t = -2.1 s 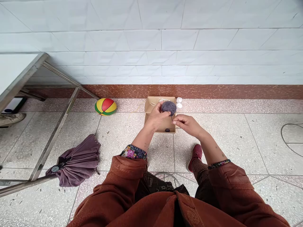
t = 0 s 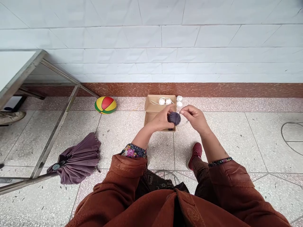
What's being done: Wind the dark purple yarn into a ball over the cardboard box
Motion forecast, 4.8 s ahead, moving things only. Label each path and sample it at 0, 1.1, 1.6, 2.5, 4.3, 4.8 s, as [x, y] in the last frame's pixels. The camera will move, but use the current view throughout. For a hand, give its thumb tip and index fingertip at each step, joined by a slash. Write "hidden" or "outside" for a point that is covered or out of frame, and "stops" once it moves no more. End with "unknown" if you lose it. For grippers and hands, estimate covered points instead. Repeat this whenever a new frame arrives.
large dark purple yarn ball: [174, 119] [169, 113] [168, 108] [172, 119] [139, 118] [138, 105]
left hand: [174, 125]/[176, 105] [171, 118]/[169, 100] [169, 112]/[166, 96] [172, 124]/[174, 104] [137, 122]/[137, 105] [137, 110]/[136, 96]
right hand: [179, 112]/[180, 115] [177, 115]/[177, 118] [174, 117]/[175, 120] [177, 112]/[178, 115] unknown

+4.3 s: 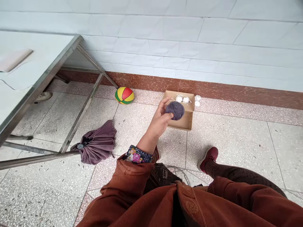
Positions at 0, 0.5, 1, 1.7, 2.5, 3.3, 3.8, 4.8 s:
large dark purple yarn ball: [175, 111] [171, 98] [179, 111] [179, 144] [206, 179] [203, 188] [197, 170] [202, 179]
left hand: [174, 114]/[172, 97] [170, 102]/[168, 89] [179, 112]/[178, 97] [176, 146]/[178, 140] [208, 190]/[202, 154] [205, 205]/[199, 155] [200, 183]/[196, 146] [204, 194]/[199, 151]

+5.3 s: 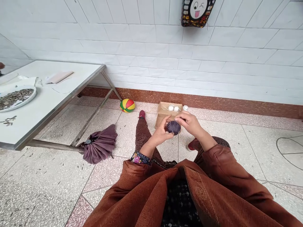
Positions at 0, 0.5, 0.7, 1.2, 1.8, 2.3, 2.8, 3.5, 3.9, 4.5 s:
large dark purple yarn ball: [173, 128] [163, 124] [169, 127] [171, 126] [173, 127] [178, 134] [176, 130] [179, 133] [172, 129] [171, 128]
left hand: [175, 134]/[172, 115] [167, 128]/[160, 113] [171, 133]/[168, 116] [174, 133]/[171, 116] [174, 129]/[173, 119] [181, 137]/[180, 126] [175, 132]/[178, 123] [179, 135]/[179, 122] [176, 132]/[173, 123] [174, 130]/[172, 120]
right hand: [175, 119]/[174, 121] [169, 134]/[168, 136] [173, 125]/[172, 127] [177, 128]/[175, 130] [178, 133]/[179, 136] [180, 130]/[182, 133] [180, 130]/[180, 133] [181, 124]/[180, 127] [178, 137]/[177, 139] [175, 139]/[175, 142]

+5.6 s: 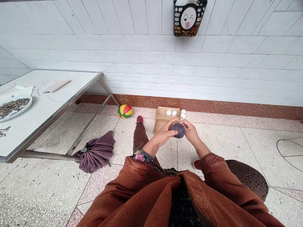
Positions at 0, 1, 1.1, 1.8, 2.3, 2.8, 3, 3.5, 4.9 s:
large dark purple yarn ball: [178, 131] [171, 130] [171, 132] [171, 135] [178, 140] [176, 141] [177, 141] [179, 146] [171, 136]
left hand: [179, 133]/[179, 119] [173, 131]/[171, 123] [174, 133]/[171, 124] [175, 136]/[172, 127] [178, 142]/[181, 132] [179, 146]/[180, 135] [177, 143]/[179, 133] [179, 150]/[181, 135] [170, 137]/[172, 134]
right hand: [180, 123]/[178, 126] [173, 144]/[173, 146] [174, 141]/[174, 143] [174, 143]/[174, 146] [180, 136]/[181, 139] [178, 134]/[180, 136] [180, 137]/[180, 141] [179, 134]/[179, 137] [176, 144]/[177, 147]

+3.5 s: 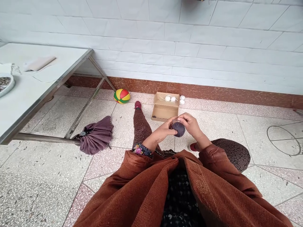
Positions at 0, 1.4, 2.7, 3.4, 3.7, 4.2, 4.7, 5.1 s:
large dark purple yarn ball: [178, 129] [171, 120] [175, 125] [171, 122] [173, 122] [171, 123] [166, 119] [177, 129]
left hand: [178, 133]/[180, 119] [169, 121]/[172, 118] [176, 129]/[175, 118] [174, 128]/[170, 118] [173, 126]/[170, 116] [174, 128]/[172, 117] [170, 124]/[167, 114] [177, 133]/[175, 114]
right hand: [178, 118]/[178, 121] [175, 128]/[175, 131] [176, 114]/[178, 117] [175, 118]/[175, 121] [174, 115]/[174, 119] [174, 119]/[174, 122] [172, 132]/[173, 135] [174, 116]/[175, 119]

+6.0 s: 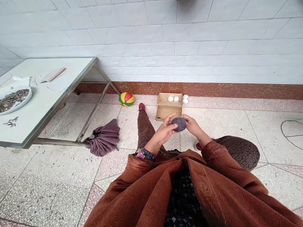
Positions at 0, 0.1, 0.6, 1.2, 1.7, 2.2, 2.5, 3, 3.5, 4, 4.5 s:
large dark purple yarn ball: [178, 124] [175, 121] [177, 127] [171, 120] [172, 118] [179, 130] [167, 117] [175, 127] [173, 126] [169, 121] [172, 120]
left hand: [178, 125]/[177, 117] [176, 122]/[174, 116] [178, 125]/[176, 118] [175, 124]/[170, 117] [171, 121]/[169, 116] [179, 134]/[177, 124] [168, 119]/[165, 117] [173, 128]/[172, 121] [175, 130]/[172, 122] [172, 124]/[167, 118] [172, 122]/[170, 116]
right hand: [178, 119]/[179, 122] [178, 124]/[179, 127] [178, 116]/[178, 119] [176, 130]/[177, 133] [175, 125]/[175, 128] [176, 117]/[177, 120] [173, 127]/[173, 130] [177, 121]/[178, 125] [177, 121]/[178, 123] [176, 131]/[176, 134] [177, 127]/[177, 131]

